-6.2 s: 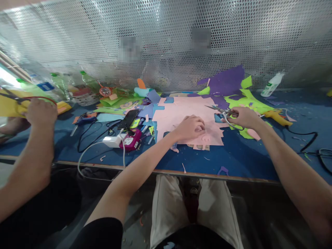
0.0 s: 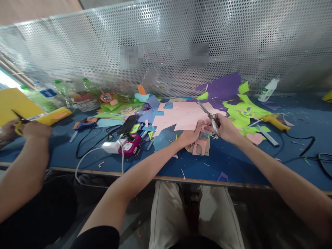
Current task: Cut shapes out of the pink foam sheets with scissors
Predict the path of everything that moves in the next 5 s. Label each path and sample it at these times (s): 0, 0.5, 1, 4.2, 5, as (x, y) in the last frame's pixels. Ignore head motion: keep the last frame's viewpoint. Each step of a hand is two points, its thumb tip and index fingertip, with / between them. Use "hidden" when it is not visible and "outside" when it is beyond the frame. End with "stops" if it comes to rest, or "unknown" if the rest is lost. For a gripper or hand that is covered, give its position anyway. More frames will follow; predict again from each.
silver metal scissors: hidden hidden (213, 114) (207, 123) (208, 126)
left hand: (203, 121)/(203, 133) (204, 122)/(206, 129) (197, 117)/(198, 130) unknown

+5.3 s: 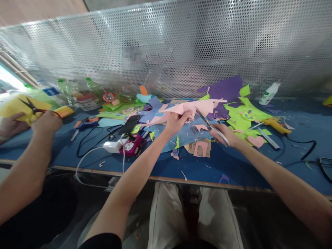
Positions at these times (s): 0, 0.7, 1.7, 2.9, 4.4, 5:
left hand: (191, 111)/(190, 116) (190, 115)/(189, 122) (192, 112)/(190, 112) (194, 114)/(191, 110) (198, 115)/(195, 109) (199, 117)/(196, 112)

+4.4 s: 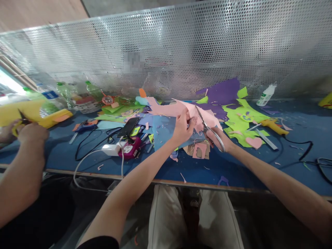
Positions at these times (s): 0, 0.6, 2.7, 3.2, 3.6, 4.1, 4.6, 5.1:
silver metal scissors: (206, 127) (205, 126) (222, 126) (217, 119) (206, 128) stops
left hand: (196, 118)/(193, 112) (197, 119)/(195, 114) (197, 130)/(205, 125) (199, 120)/(200, 121) (193, 113)/(193, 119) (186, 110)/(185, 116) stops
right hand: (206, 131)/(208, 140) (204, 132)/(211, 140) (222, 141)/(207, 130) (217, 129)/(209, 125) (210, 132)/(207, 142) (210, 128)/(208, 142) stops

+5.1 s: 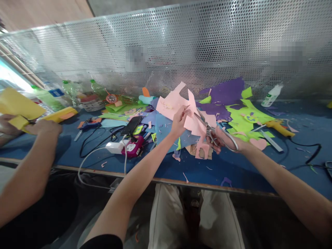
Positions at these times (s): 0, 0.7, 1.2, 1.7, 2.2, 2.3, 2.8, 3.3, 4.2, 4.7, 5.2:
silver metal scissors: (208, 127) (205, 131) (207, 126) (208, 125) (208, 124) (208, 124) (208, 126) (214, 119) (239, 107) (225, 103) (220, 111)
large pink foam sheet: (185, 111) (195, 96) (198, 101) (198, 99) (200, 99) (199, 99) (197, 104) (178, 131) stops
small pink foam cutout: hidden hidden hidden hidden hidden hidden hidden (187, 110) (194, 115) (201, 110) (203, 116)
left hand: (190, 110)/(190, 116) (192, 111)/(191, 119) (197, 116)/(194, 121) (197, 117)/(194, 122) (199, 118)/(195, 123) (200, 118)/(194, 123) (199, 121)/(195, 124) (188, 111)/(190, 113) (195, 112)/(195, 118) (199, 110)/(199, 117) (200, 114)/(198, 123)
right hand: (216, 128)/(209, 143) (215, 139)/(201, 145) (210, 138)/(205, 138) (213, 137)/(209, 140) (212, 136)/(210, 138) (212, 136)/(210, 139) (213, 135)/(209, 140) (213, 124)/(214, 134) (227, 115)/(225, 120) (214, 112)/(211, 110) (211, 115)/(206, 117)

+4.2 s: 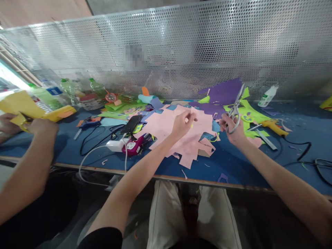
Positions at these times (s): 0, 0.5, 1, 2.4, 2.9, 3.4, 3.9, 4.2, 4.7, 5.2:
silver metal scissors: (236, 107) (222, 103) (218, 110) (214, 115) (213, 117) (206, 123) (203, 121) stops
small pink foam cutout: (192, 115) (199, 109) (201, 115) (202, 122) (199, 118) (190, 110) (194, 113) stops
left hand: (193, 112)/(193, 118) (197, 109)/(198, 116) (198, 113)/(196, 122) (203, 120)/(198, 129) (199, 116)/(196, 125) (192, 110)/(193, 118) (195, 112)/(196, 122) stops
right hand: (224, 114)/(222, 120) (212, 112)/(209, 110) (208, 115)/(204, 116) (204, 119)/(204, 122) (202, 120)/(203, 126) (201, 129)/(203, 130) (202, 128)/(205, 132) (202, 130)/(205, 133) (203, 128)/(206, 133) (202, 127)/(205, 132)

